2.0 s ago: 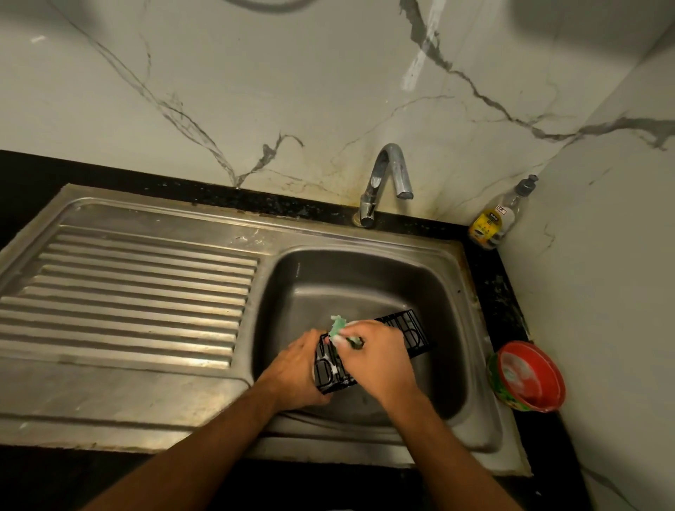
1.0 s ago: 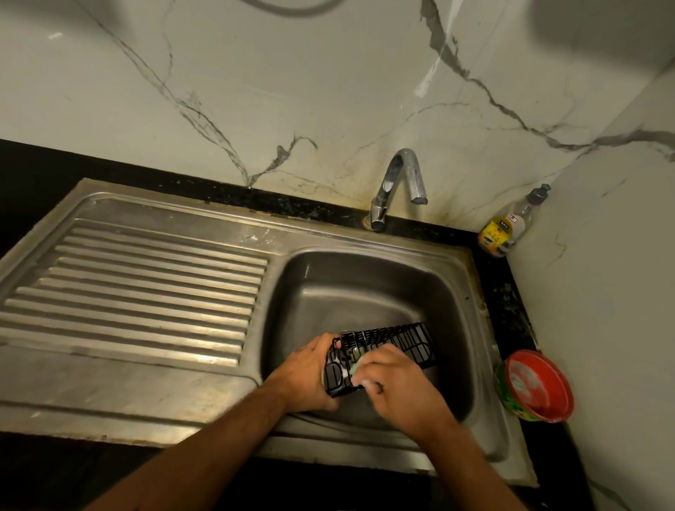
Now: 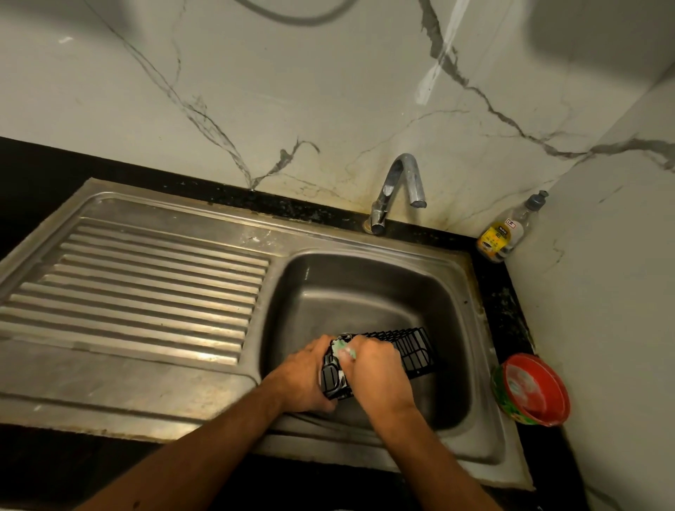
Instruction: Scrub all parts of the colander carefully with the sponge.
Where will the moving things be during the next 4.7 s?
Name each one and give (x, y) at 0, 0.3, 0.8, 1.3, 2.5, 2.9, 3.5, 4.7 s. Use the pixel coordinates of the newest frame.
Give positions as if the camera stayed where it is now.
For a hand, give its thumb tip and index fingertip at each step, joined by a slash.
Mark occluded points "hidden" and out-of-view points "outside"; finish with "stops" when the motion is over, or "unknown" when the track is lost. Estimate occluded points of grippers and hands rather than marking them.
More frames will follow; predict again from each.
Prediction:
small green sponge: (344, 349) (335, 358) (338, 360) (340, 351) (372, 356) (361, 348) (361, 363) (367, 344)
left hand: (339, 405)/(338, 350) (339, 406)/(339, 348) (341, 404)/(338, 352) (342, 407)/(340, 350) (347, 407)/(348, 334) (344, 397)/(342, 337) stops
right hand: (344, 340)/(349, 344) (343, 352)/(341, 352) (332, 355)/(338, 354) (342, 346)/(347, 351) (366, 358)/(369, 360) (360, 350)/(355, 342) (367, 365)/(355, 353) (371, 349)/(363, 349)

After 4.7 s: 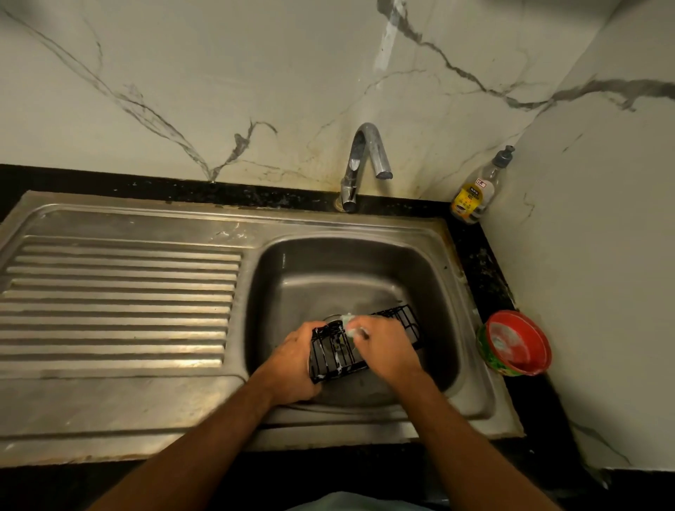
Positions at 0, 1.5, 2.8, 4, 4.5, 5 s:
small green sponge: (351, 325) (366, 337) (357, 346) (352, 338) (366, 348) (368, 353)
right hand: (356, 330)/(348, 330) (371, 340)/(369, 342) (365, 351)/(355, 332) (356, 338)/(346, 339) (370, 349)/(363, 352) (373, 351)/(359, 343)

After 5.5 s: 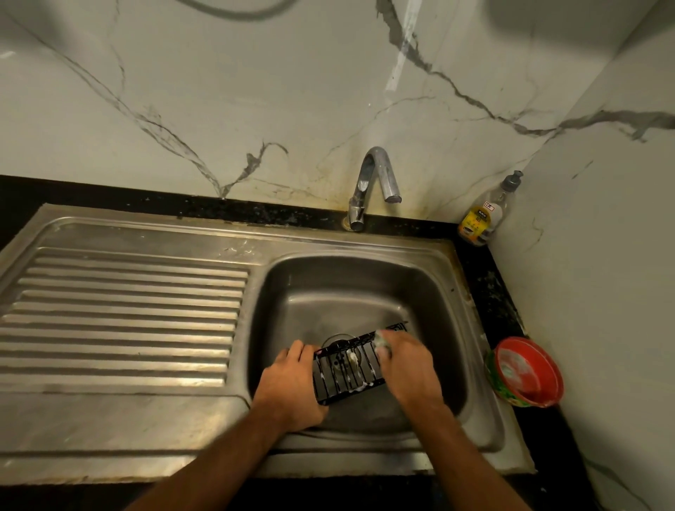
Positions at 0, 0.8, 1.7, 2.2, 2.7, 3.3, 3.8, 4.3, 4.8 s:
small green sponge: (380, 341) (388, 345) (400, 333) (420, 333) (357, 365) (365, 347) (388, 349) (338, 378) (329, 385)
left hand: (330, 402)/(319, 347) (329, 399)/(317, 346) (331, 392)/(315, 338) (329, 394)/(317, 342) (331, 390)/(313, 340) (329, 386)/(311, 340) (335, 406)/(320, 335) (336, 403)/(327, 338) (339, 399)/(324, 339)
right hand: (383, 341)/(380, 327) (394, 343)/(387, 333) (410, 334)/(398, 325) (422, 338)/(414, 326) (368, 369)/(353, 358) (377, 356)/(362, 343) (396, 354)/(386, 340) (343, 379)/(332, 363) (340, 382)/(326, 377)

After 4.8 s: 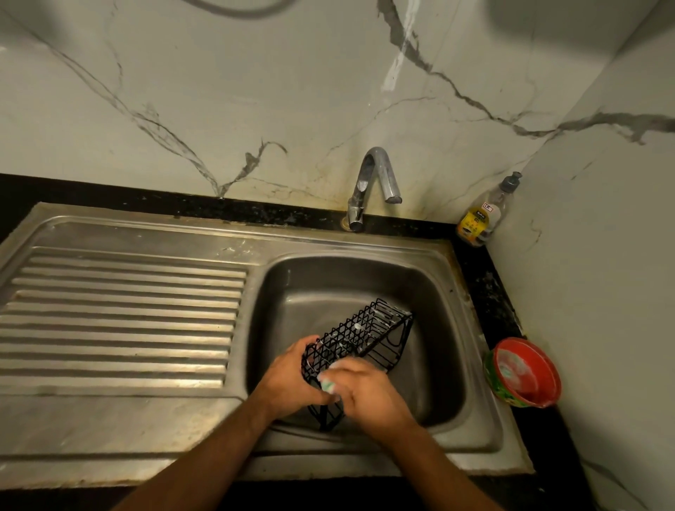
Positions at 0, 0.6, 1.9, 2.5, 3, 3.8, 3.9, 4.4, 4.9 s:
black wire basket colander: (356, 353) (357, 353) (350, 344) (333, 350) (337, 344) (345, 345) stops
small green sponge: (329, 386) (359, 345) (393, 342) (354, 367) (356, 353) (356, 359) (364, 356) (366, 339) (364, 344)
left hand: (338, 400)/(323, 340) (341, 403)/(330, 338) (336, 389)/(284, 319) (330, 385)/(276, 329) (330, 385)/(284, 327) (331, 382)/(295, 321) (330, 386)/(295, 324) (326, 380)/(288, 324) (332, 380)/(293, 321)
right hand: (340, 383)/(325, 378) (358, 348)/(357, 341) (387, 343)/(379, 331) (352, 372)/(341, 362) (358, 360)/(342, 349) (358, 364)/(348, 349) (365, 358)/(355, 349) (362, 349)/(355, 334) (362, 343)/(360, 339)

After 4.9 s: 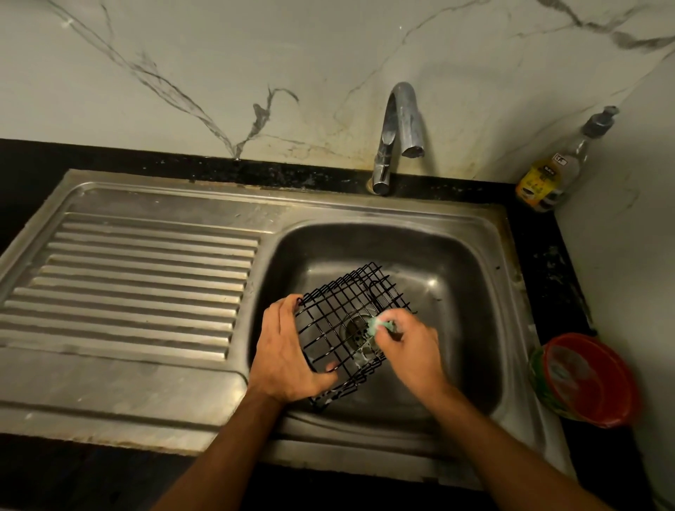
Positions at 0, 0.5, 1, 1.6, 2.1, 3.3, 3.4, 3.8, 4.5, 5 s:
small green sponge: (380, 327) (374, 325) (385, 317) (349, 329) (376, 306) (405, 289) (405, 288) (339, 323) (333, 327) (358, 314)
right hand: (377, 325)/(375, 321) (371, 325)/(365, 317) (394, 313)/(382, 309) (357, 334)/(342, 330) (386, 299)/(372, 297) (407, 288)/(399, 278) (406, 286)/(399, 284) (335, 324)/(325, 311) (347, 320)/(332, 315) (367, 315)/(346, 314)

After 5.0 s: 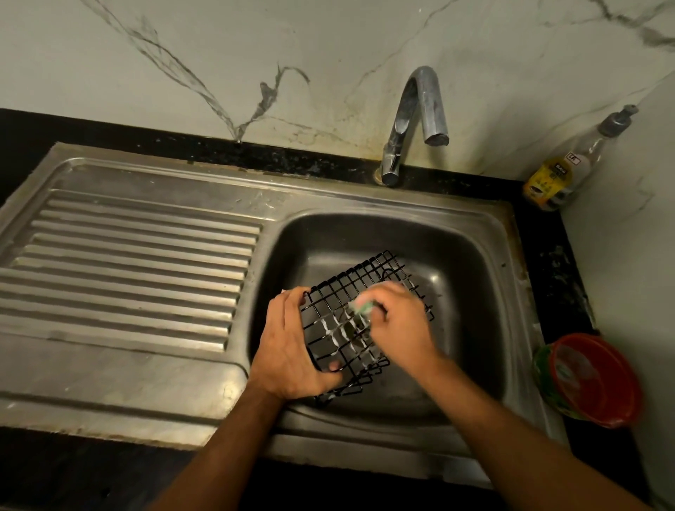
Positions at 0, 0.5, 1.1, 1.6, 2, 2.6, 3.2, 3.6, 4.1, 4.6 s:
small green sponge: (365, 308) (348, 326) (343, 330) (355, 327) (401, 280) (379, 294) (335, 324) (337, 297) (376, 286) (416, 260)
right hand: (373, 309)/(353, 307) (361, 332)/(339, 323) (362, 325)/(341, 321) (362, 333)/(349, 330) (398, 277)/(392, 270) (384, 299)/(374, 288) (339, 323)/(326, 311) (341, 297)/(332, 288) (363, 288)/(358, 280) (413, 258)/(409, 248)

